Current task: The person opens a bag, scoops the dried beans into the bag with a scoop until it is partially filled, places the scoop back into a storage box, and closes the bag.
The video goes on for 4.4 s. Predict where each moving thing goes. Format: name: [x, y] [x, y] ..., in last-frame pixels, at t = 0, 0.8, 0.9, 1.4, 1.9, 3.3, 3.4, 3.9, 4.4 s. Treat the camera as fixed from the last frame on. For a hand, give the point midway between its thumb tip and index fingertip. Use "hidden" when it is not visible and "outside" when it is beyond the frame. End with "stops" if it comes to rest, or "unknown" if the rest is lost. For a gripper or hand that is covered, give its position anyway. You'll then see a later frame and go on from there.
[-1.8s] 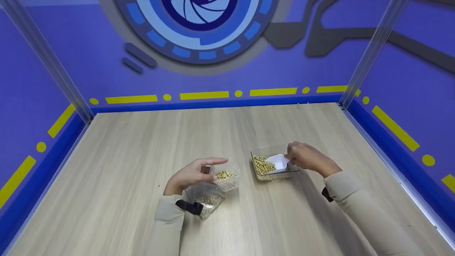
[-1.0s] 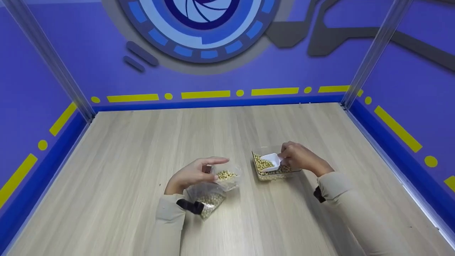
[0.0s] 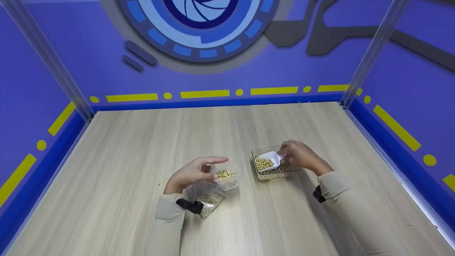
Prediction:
white plastic scoop: [271, 160] [273, 159] [273, 159] [274, 158] [275, 157] [254, 155] [252, 157] [247, 161] [247, 161]
right hand: [283, 160] [284, 158] [284, 158] [285, 158] [286, 157] [266, 155] [265, 156] [260, 159] [260, 159]

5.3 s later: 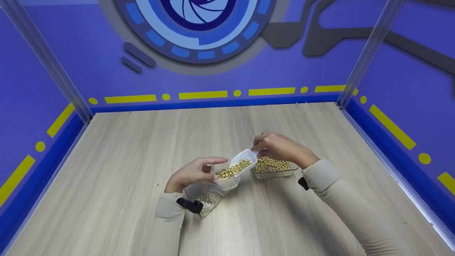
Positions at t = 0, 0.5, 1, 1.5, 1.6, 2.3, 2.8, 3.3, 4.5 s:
white plastic scoop: [245, 160] [245, 160] [245, 158] [246, 157] [246, 156] [245, 154] [249, 153] [262, 153] [270, 162]
left hand: [225, 172] [225, 172] [225, 172] [225, 170] [226, 170] [224, 165] [223, 168] [222, 170] [219, 165]
right hand: [258, 158] [257, 157] [256, 156] [255, 153] [255, 153] [256, 149] [261, 149] [274, 153] [282, 159]

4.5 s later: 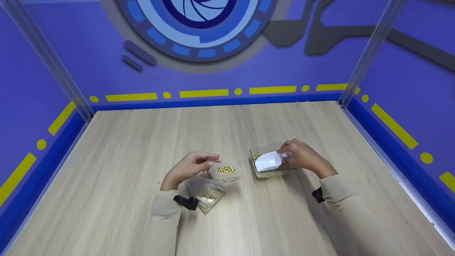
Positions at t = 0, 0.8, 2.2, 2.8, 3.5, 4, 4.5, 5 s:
clear zip bag of beans: [213, 186] [214, 186] [219, 181] [227, 175] stops
white plastic scoop: [270, 161] [280, 157] stops
right hand: [282, 158] [246, 179] [246, 166] [253, 156] [252, 156] stops

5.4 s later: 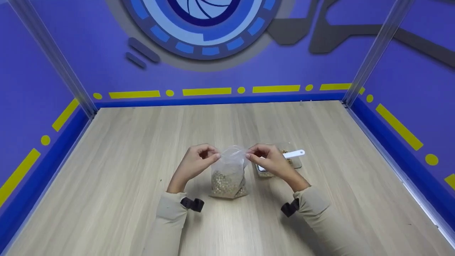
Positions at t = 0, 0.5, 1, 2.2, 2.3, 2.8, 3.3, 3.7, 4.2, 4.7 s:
right hand: [249, 158] [249, 158] [248, 158] [247, 157] [246, 157] [246, 158] [241, 160] [241, 161] [237, 159] [231, 159]

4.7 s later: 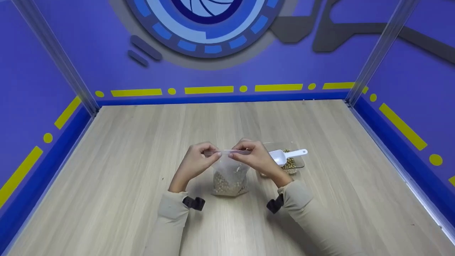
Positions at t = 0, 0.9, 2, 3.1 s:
left hand: [223, 157] [222, 157] [217, 157] [216, 148]
right hand: [233, 158] [237, 157] [249, 156] [254, 152]

